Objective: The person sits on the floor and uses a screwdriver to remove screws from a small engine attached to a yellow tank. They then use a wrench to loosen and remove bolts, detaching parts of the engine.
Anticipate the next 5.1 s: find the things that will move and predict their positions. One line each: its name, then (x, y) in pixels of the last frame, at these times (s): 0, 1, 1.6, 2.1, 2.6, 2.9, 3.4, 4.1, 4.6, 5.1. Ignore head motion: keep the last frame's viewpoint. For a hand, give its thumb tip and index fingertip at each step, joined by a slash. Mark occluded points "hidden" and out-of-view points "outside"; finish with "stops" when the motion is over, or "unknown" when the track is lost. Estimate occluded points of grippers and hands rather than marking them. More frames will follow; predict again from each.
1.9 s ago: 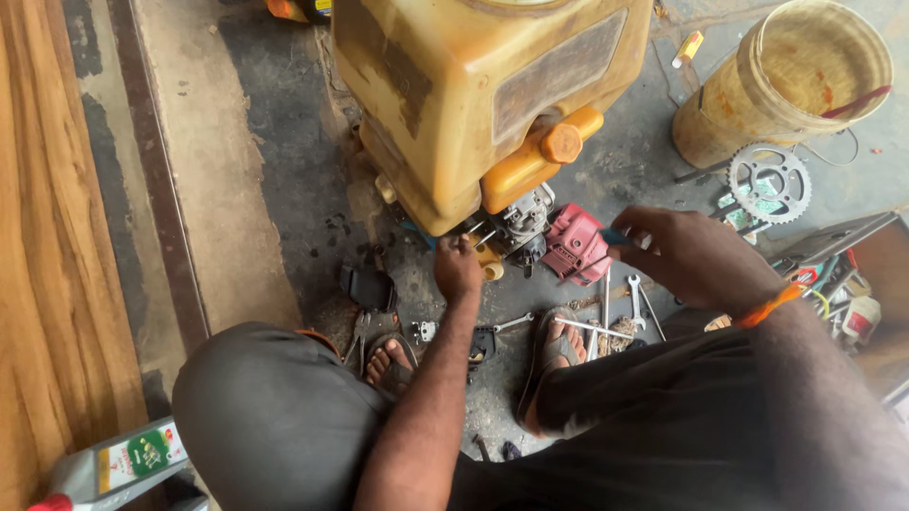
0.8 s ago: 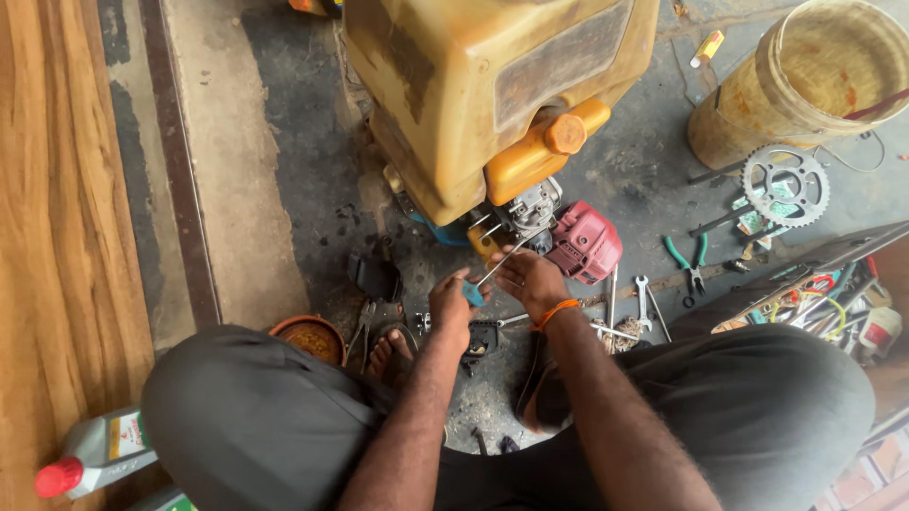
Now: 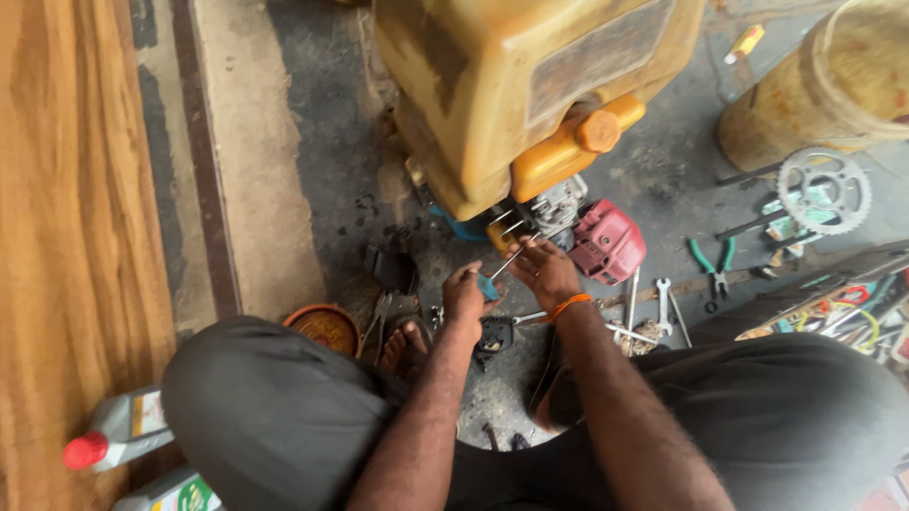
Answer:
left hand: (473, 267)/(483, 260) (464, 255)/(481, 264) (457, 269)/(459, 262) (486, 268)/(470, 255) (466, 256)/(473, 250) (471, 276)/(467, 262) (458, 250)/(479, 275) (486, 266)/(471, 260) (468, 256)/(483, 257) (475, 261)/(483, 286)

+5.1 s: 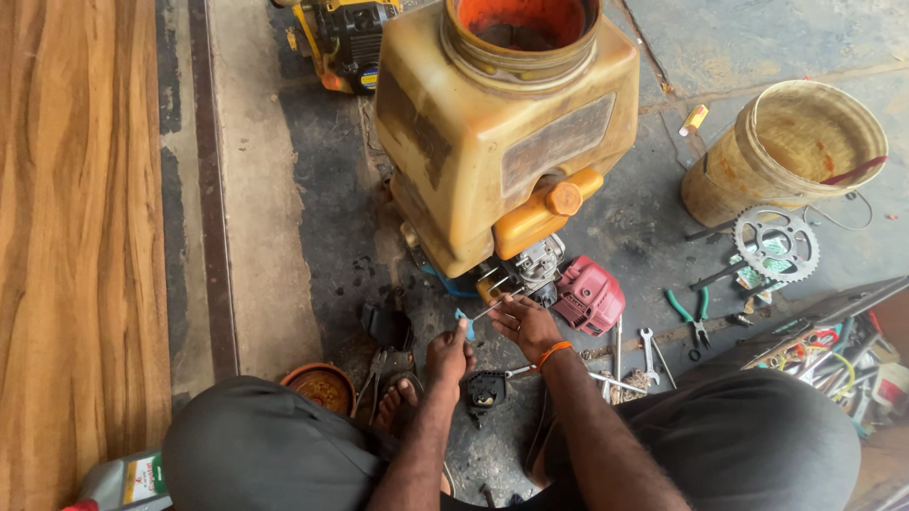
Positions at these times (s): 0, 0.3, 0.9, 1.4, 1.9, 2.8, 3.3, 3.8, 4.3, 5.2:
left hand: (464, 315)/(472, 338) (455, 309)/(468, 321) (453, 312)/(468, 331) (469, 311)/(473, 339) (466, 332)/(456, 307) (473, 317)/(471, 332) (468, 321)/(462, 305) (458, 304)/(480, 330) stops

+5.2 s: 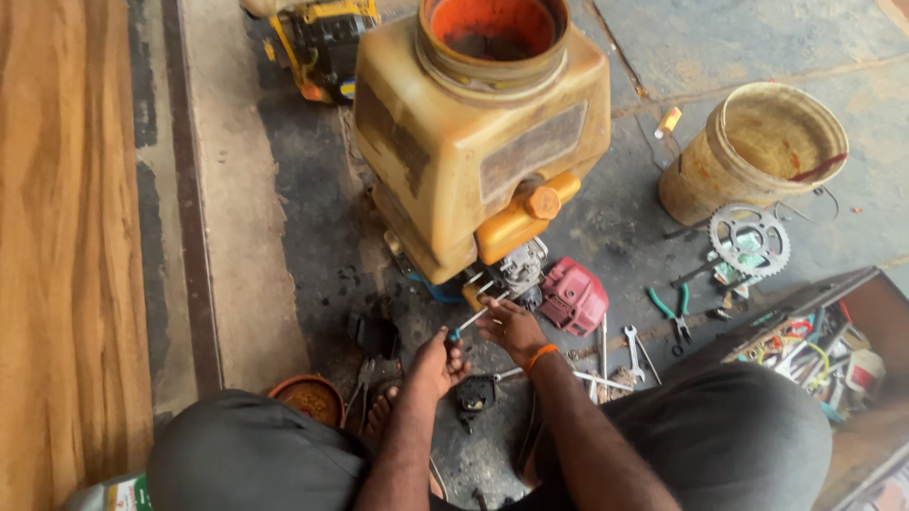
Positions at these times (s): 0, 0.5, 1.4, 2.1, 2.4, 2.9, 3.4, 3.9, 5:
left hand: (447, 316)/(465, 339) (450, 315)/(455, 338) (449, 315)/(460, 344) (449, 314)/(455, 326) (436, 311)/(428, 321) (469, 326)/(454, 299) (465, 311)/(473, 307) (470, 312)/(468, 316) (466, 309)/(464, 300)

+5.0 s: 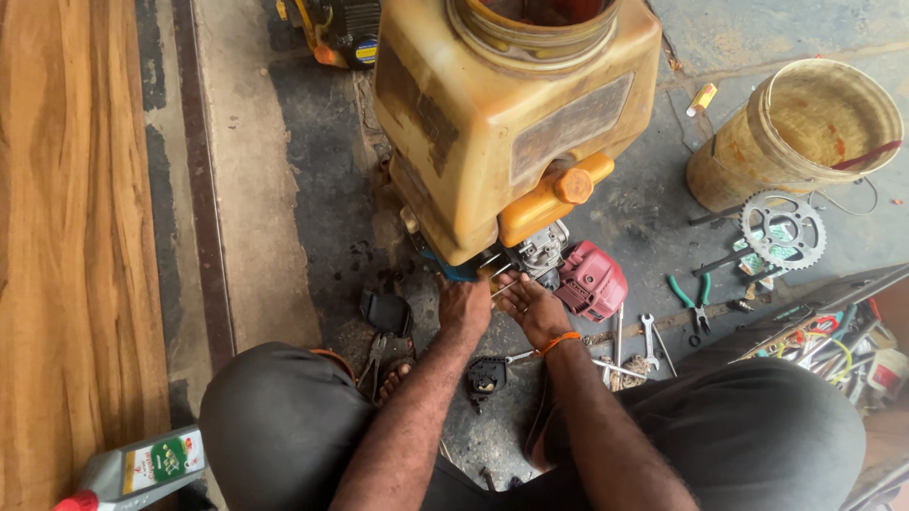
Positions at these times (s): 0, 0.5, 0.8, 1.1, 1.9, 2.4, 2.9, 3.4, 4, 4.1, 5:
teal T-handle screwdriver: (497, 292) (486, 303) (483, 307) (465, 322) (474, 307) (457, 286) (468, 273) stops
left hand: (484, 293)/(482, 284) (471, 309)/(469, 308) (467, 312)/(465, 312) (449, 315)/(449, 318) (461, 318)/(459, 315) (445, 286)/(446, 290) (453, 280)/(459, 283) (451, 280)/(457, 283) (436, 268)/(453, 284) (441, 271)/(457, 282) (434, 269)/(439, 285)
right hand: (525, 277)/(510, 274) (521, 275)/(523, 284) (513, 275)/(511, 285) (493, 318)/(496, 321) (488, 308)/(478, 309) (483, 270)/(475, 272) (473, 272)/(465, 273) (471, 270)/(464, 273) (474, 265)/(466, 270) stops

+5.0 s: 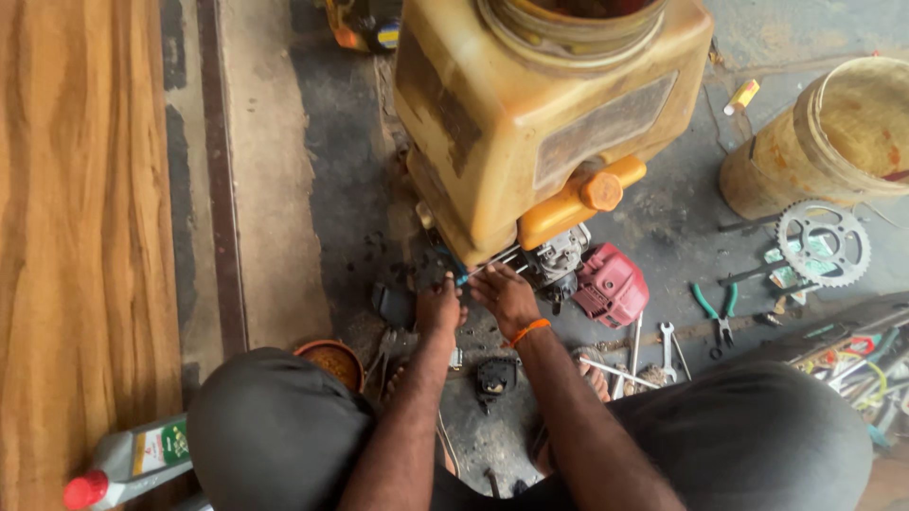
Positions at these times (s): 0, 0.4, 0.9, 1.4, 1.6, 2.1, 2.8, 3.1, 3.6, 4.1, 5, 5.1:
left hand: (448, 268)/(453, 285) (456, 276)/(456, 290) (459, 276)/(449, 274) (445, 273)/(448, 287) (456, 263)/(436, 269) (450, 269)/(463, 271) (457, 272)/(459, 272) (452, 276)/(463, 279) (463, 274)/(453, 273) (462, 265)/(461, 284) (451, 275)/(459, 296) (448, 275)/(457, 298)

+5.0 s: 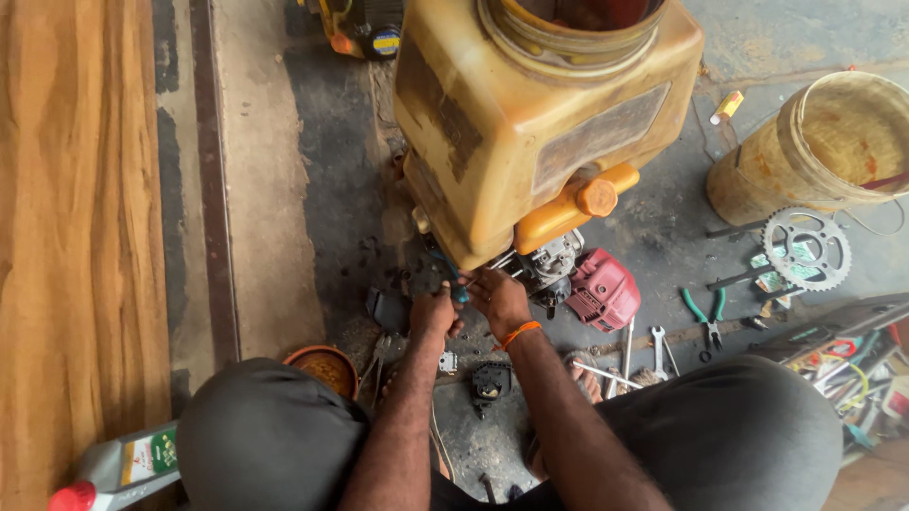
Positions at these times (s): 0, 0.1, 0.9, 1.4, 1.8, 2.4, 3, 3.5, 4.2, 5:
teal T-handle screwdriver: (476, 278) (474, 277) (472, 277) (468, 278) (475, 286) (637, 327) (622, 306) (623, 303) (620, 316) (504, 304)
left hand: (447, 279)/(455, 300) (444, 279)/(453, 302) (448, 275)/(453, 301) (447, 272)/(435, 287) (456, 270)/(451, 281) (510, 244)/(498, 242) (520, 244)/(506, 235) (508, 244)/(498, 238) (485, 334)/(471, 336) (468, 296)/(460, 313)
right hand: (488, 269)/(473, 266) (486, 268)/(475, 266) (484, 267)/(478, 267) (478, 264)/(481, 270) (471, 295)/(471, 298) (636, 336)/(649, 330) (619, 308)/(624, 306) (619, 306)/(626, 303) (617, 316)/(622, 311) (499, 346)/(499, 335)

